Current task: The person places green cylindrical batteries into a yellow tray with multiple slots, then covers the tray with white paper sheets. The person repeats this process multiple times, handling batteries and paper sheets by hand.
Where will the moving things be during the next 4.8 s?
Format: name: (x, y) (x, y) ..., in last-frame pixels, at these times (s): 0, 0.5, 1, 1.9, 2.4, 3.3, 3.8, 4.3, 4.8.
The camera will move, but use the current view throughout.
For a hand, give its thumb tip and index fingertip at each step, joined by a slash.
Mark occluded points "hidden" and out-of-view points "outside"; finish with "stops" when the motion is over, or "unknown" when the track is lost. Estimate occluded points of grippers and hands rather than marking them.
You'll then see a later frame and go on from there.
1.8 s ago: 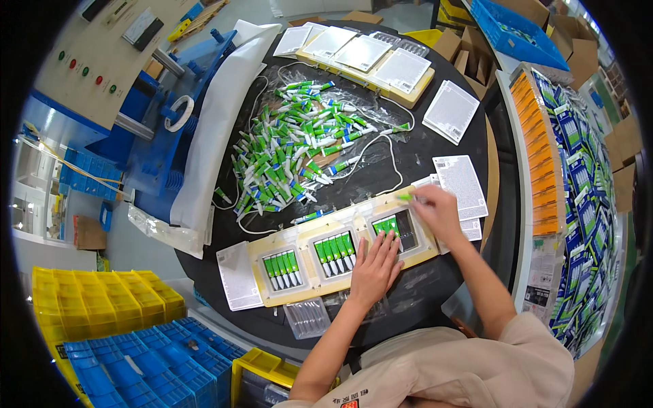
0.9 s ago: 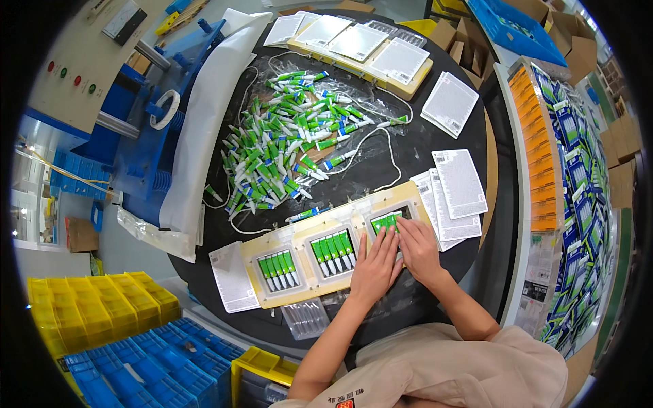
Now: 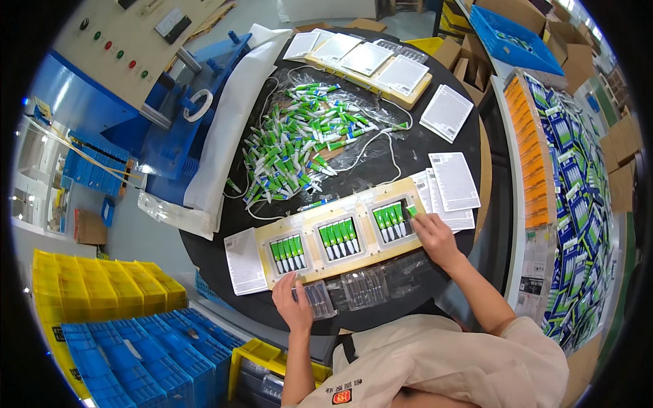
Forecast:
left hand: (300, 284)/(295, 274) (407, 253)/(400, 225) (406, 251)/(402, 225) (405, 254)/(401, 228) (405, 255)/(400, 227) (400, 248)/(400, 222) (399, 248)/(400, 224) (397, 250)/(394, 225) (403, 251)/(399, 223)
right hand: (420, 233)/(416, 218) (410, 230)/(408, 215) (408, 226)/(405, 211) (403, 221)/(403, 208) (409, 222)/(406, 211) (409, 222)/(411, 208) (414, 231)/(413, 220) (403, 225)/(400, 211) (457, 204)/(446, 182)

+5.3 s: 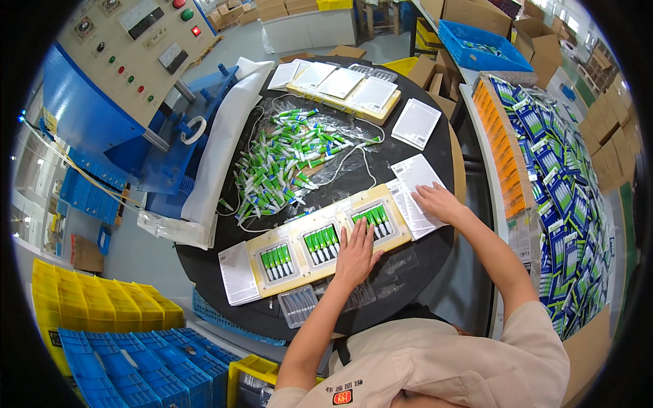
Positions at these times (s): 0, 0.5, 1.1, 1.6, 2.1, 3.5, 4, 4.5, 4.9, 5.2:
yellow three-slot tray: (324, 242) (324, 242) (324, 242) (324, 242) (324, 242) (324, 242) (324, 242) (294, 254) (241, 243) (219, 210)
yellow three-slot tray: (340, 93) (340, 93) (340, 93) (340, 93) (340, 93) (340, 93) (340, 93) (359, 102) (388, 141) (379, 192)
white backing card: (419, 182) (426, 174) (377, 228) (345, 238) stops
white backing card: hidden hidden (427, 199) (424, 201) (424, 211) (285, 256) (289, 257) (289, 257) (289, 257) hidden
white backing card: (239, 273) (239, 273) (237, 272) (239, 272) (235, 274) (258, 267) (245, 267) (245, 267) hidden hidden
sealed blister pack with white back: (372, 93) (372, 93) (372, 93) (372, 93) (372, 93) (372, 93) (372, 93) (372, 93) (372, 93) (369, 230)
left hand: (381, 251)/(371, 225) (393, 245)/(387, 218) (256, 293)/(235, 279) (249, 305)/(241, 282) (247, 301)/(247, 294) (302, 295)/(299, 277) (250, 306)/(256, 301) (329, 348)/(338, 346) (296, 350)/(311, 343) (287, 343)/(302, 331)
right hand: (427, 205)/(416, 193) (430, 196)/(422, 178) (380, 258)/(370, 244) (437, 219)/(423, 196) (445, 230)/(435, 219) (345, 283)/(328, 261) (467, 188)/(461, 195) (448, 244)/(439, 246) (433, 224)/(428, 212) (394, 248)/(378, 235)

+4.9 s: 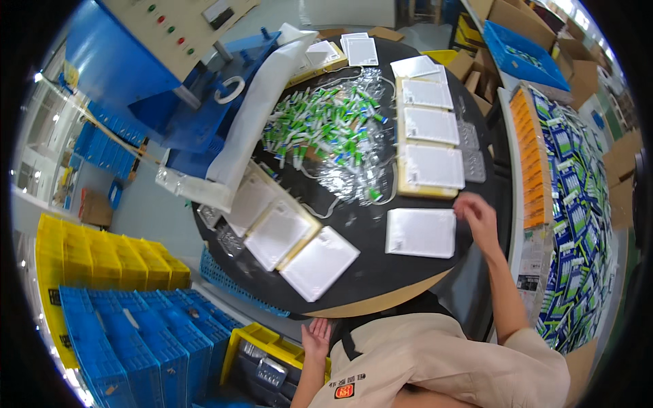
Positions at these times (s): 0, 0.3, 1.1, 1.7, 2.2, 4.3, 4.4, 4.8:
yellow three-slot tray: (260, 209) (243, 173) hidden hidden hidden hidden hidden hidden
yellow three-slot tray: (425, 130) (413, 178) (347, 215) stops
sealed blister pack with white back: (433, 166) (391, 215) (338, 221) (421, 203) (393, 200) hidden hidden hidden
sealed blister pack with white back: (431, 125) (431, 125) (431, 125) (420, 169) (431, 197) hidden hidden hidden
sealed blister pack with white back: (426, 94) (426, 94) (426, 94) (404, 235) (408, 227) hidden hidden hidden
left hand: (300, 323)/(316, 318) (293, 315)/(309, 305) (224, 266)/(234, 260) (241, 285)/(250, 279) (247, 288)/(257, 284) (337, 306)/(333, 294) (337, 305)/(334, 295) (338, 299)/(338, 294)
right hand: (458, 219)/(455, 206) (416, 236)/(403, 220) (366, 251)/(355, 236) (456, 204)/(459, 184) (417, 239)/(414, 226) (581, 241)/(583, 243) (516, 241)/(513, 238) (382, 286)/(382, 277)

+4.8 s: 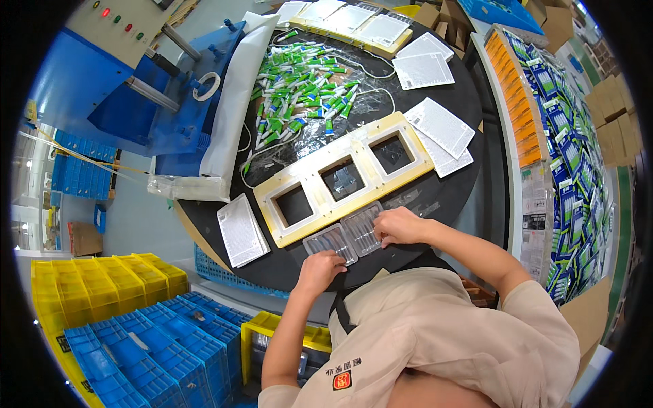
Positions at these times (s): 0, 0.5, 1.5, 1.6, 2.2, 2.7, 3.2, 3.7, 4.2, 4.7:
clear plastic blister shell: (330, 247) (325, 252) (291, 203) stops
clear plastic blister shell: (365, 227) (367, 230) (341, 179) stops
clear plastic blister shell: hidden hidden (363, 229) (364, 229) (372, 219) (390, 151) stops
green and white tube: hidden hidden hidden hidden hidden hidden (330, 124) (273, 204) (287, 220) hidden
green and white tube: hidden hidden hidden hidden hidden hidden (368, 95) (318, 167) (288, 203) (284, 210)
left hand: (343, 269)/(342, 263) (338, 275)/(337, 274) (304, 219)/(298, 215) (305, 226)/(301, 224) (383, 268)/(375, 253) (333, 207)/(322, 198) (336, 130)/(324, 132) (271, 209)/(267, 199) (291, 231)/(280, 223) (368, 206)/(365, 194)
right hand: (386, 246)/(385, 237) (390, 245)/(391, 243) (378, 255)/(371, 244) (378, 251)/(372, 244) (389, 216)/(389, 212) (393, 178)/(393, 168) (368, 101)/(376, 103) (323, 166)/(317, 161) (312, 211)/(298, 204) (404, 164)/(397, 165)

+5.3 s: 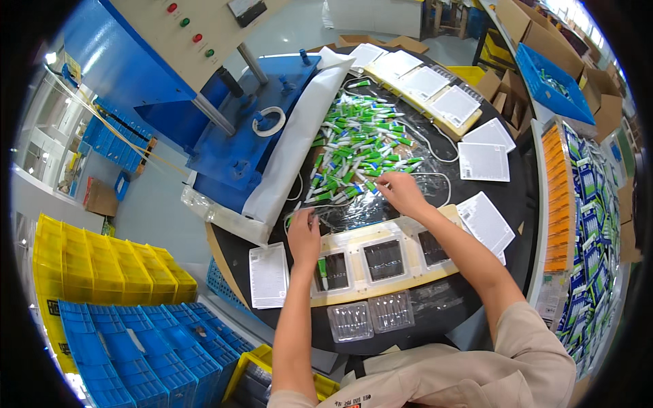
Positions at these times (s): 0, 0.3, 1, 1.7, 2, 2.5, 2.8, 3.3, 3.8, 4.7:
green and white tube: hidden (316, 195) (324, 270) stops
green and white tube: (371, 185) (365, 180) (330, 266) stops
green and white tube: (292, 216) (292, 216) (292, 216) (298, 221) (301, 223) (333, 266) (336, 263) (335, 269) stops
green and white tube: hidden hidden hidden (347, 190) (348, 191) (344, 260) (343, 261) (342, 267) stops
green and white tube: hidden hidden hidden hidden hidden (348, 196) (348, 196) (347, 196) (403, 244) (383, 250)
green and white tube: hidden hidden hidden hidden hidden hidden hidden hidden (345, 206) (368, 255)
left hand: (316, 220)/(312, 213) (320, 203)/(317, 196) (324, 280)/(316, 272) (310, 213)/(308, 208) (306, 212)/(296, 210) (332, 286)/(338, 273) (339, 289)/(342, 274) (322, 227)/(321, 218) (347, 211)/(343, 206) (370, 279)/(371, 266)
right hand: (377, 188)/(379, 185) (368, 184)/(373, 179) (337, 283)/(331, 271) (355, 197)/(351, 190) (354, 195)/(351, 191) (361, 278)/(352, 266) (353, 282)/(347, 270) (354, 204)/(350, 197) (406, 250)/(405, 239) (385, 274)/(381, 267)

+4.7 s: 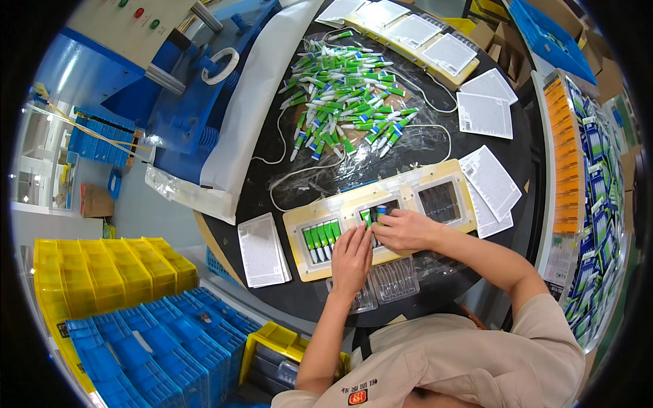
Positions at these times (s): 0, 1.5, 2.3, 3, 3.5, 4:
green and white tube: hidden hidden (404, 158) (400, 212) (393, 211) (395, 220)
left hand: (370, 245)/(370, 231) (381, 227)/(372, 211) (403, 250)/(394, 225) unknown
right hand: (386, 239)/(381, 232) (406, 230)/(397, 217) (405, 165)/(401, 155) (405, 227)/(403, 214) (395, 222)/(397, 211) (413, 122)/(406, 115)

